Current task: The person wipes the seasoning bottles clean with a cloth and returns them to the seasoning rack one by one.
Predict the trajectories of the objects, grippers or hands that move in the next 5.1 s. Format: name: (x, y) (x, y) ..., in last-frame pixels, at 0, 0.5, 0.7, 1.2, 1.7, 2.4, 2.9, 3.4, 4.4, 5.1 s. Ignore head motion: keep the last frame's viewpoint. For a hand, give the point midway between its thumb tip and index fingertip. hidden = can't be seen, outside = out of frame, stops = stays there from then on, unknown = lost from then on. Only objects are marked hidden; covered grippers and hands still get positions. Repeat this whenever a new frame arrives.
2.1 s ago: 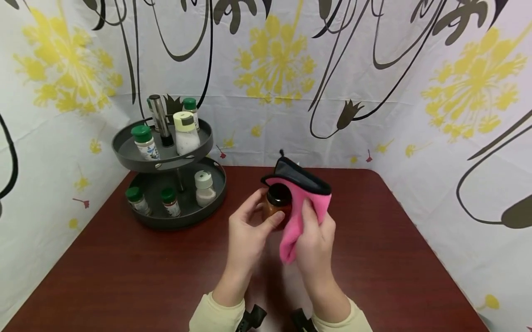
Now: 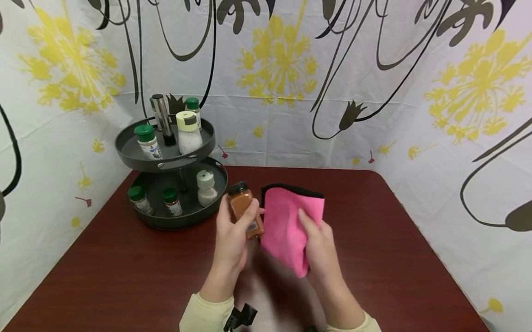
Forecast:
orange spice bottle with black cap: (246, 210) (266, 208) (259, 204) (268, 207) (265, 208) (261, 209) (268, 212) (261, 204) (265, 207) (258, 205)
pink cloth with black trim: (290, 225) (290, 209) (281, 231) (292, 210) (287, 209) (281, 208) (290, 216) (277, 234) (284, 219) (276, 231)
left hand: (256, 196) (280, 200) (273, 195) (280, 200) (275, 200) (274, 204) (278, 206) (270, 204) (273, 204) (267, 202)
right hand: (299, 212) (288, 210) (278, 227) (288, 216) (284, 212) (281, 218) (290, 209) (281, 217) (283, 226) (275, 225)

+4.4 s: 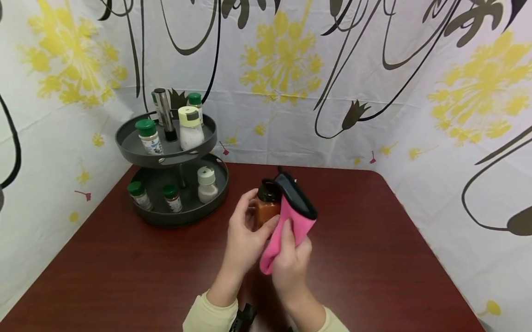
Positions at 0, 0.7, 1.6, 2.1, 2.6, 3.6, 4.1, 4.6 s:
orange spice bottle with black cap: (268, 206) (261, 204) (243, 209) (269, 204) (268, 203) (265, 202) (269, 200) (270, 198)
pink cloth with black trim: (288, 219) (278, 230) (287, 225) (290, 204) (288, 217) (280, 231) (287, 221) (292, 211)
left hand: (276, 204) (269, 201) (247, 195) (278, 205) (275, 205) (273, 201) (276, 198) (278, 197)
right hand: (286, 226) (278, 224) (295, 216) (288, 211) (288, 215) (281, 225) (286, 216) (288, 218)

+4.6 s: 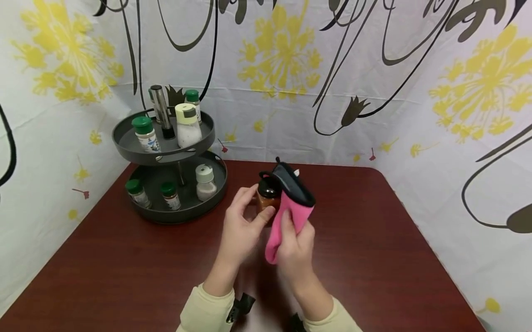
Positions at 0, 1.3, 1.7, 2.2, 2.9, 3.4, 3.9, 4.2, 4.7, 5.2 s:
orange spice bottle with black cap: (268, 196) (266, 200) (268, 202) (242, 205) (256, 202) (264, 203) (267, 205) (260, 203) (256, 200) (268, 205)
pink cloth with black trim: (289, 209) (286, 220) (292, 206) (289, 230) (279, 230) (287, 217) (290, 211) (280, 232) (279, 223) (289, 205)
left hand: (276, 195) (273, 199) (274, 199) (244, 187) (267, 198) (276, 199) (279, 201) (273, 198) (266, 196) (278, 200)
right hand: (285, 216) (285, 218) (290, 214) (299, 224) (277, 233) (280, 225) (281, 214) (278, 220) (276, 226) (286, 210)

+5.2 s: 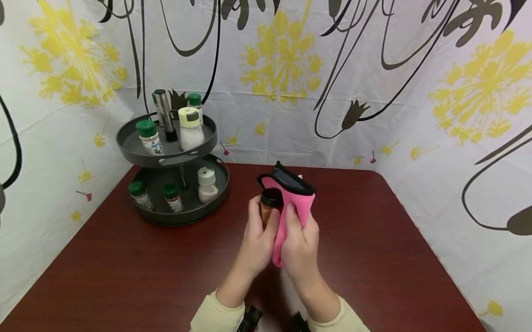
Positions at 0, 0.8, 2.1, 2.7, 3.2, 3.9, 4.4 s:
orange spice bottle with black cap: (269, 207) (258, 201) (266, 207) (270, 210) (263, 207) (265, 210) (261, 206)
pink cloth with black trim: (290, 207) (282, 213) (297, 226) (297, 231) (299, 229) (301, 227) (301, 234)
left hand: (279, 201) (269, 196) (274, 206) (276, 208) (270, 204) (272, 207) (269, 200)
right hand: (287, 211) (278, 217) (303, 221) (308, 205) unknown

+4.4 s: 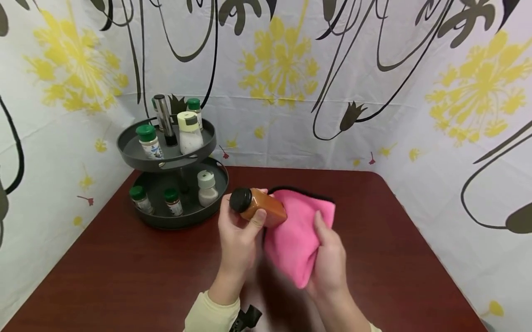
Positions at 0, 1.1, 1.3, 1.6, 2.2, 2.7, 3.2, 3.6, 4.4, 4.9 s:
orange spice bottle with black cap: (258, 207) (248, 203) (251, 207) (254, 208) (258, 207) (256, 208) (259, 210) (256, 209) (249, 202) (246, 192)
pink cloth with black trim: (298, 234) (279, 233) (292, 222) (281, 228) (285, 230) (279, 227) (285, 223) (292, 220) (283, 223) (281, 219)
left hand: (266, 201) (254, 196) (257, 201) (262, 205) (266, 205) (264, 206) (263, 207) (261, 205) (257, 198) (250, 188)
right hand: (311, 205) (294, 205) (304, 197) (291, 203) (296, 203) (289, 201) (294, 199) (305, 194) (298, 195) (298, 193)

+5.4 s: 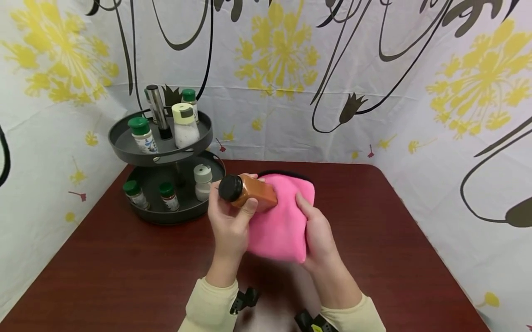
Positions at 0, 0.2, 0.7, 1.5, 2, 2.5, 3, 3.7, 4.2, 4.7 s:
orange spice bottle with black cap: (249, 192) (248, 193) (248, 192) (244, 172) (238, 151) (225, 147) (220, 148) (217, 155) (215, 160) (215, 160)
pink cloth with black trim: (280, 218) (292, 212) (288, 215) (301, 216) (306, 220) (308, 223) (305, 225) (298, 229) (300, 222) (269, 232)
left hand: (253, 190) (251, 191) (251, 188) (255, 167) (246, 145) (231, 144) (223, 147) (230, 147) (268, 142) (273, 140)
right hand: (296, 191) (307, 187) (304, 189) (322, 195) (327, 200) (328, 203) (324, 205) (316, 208) (316, 203) (283, 211)

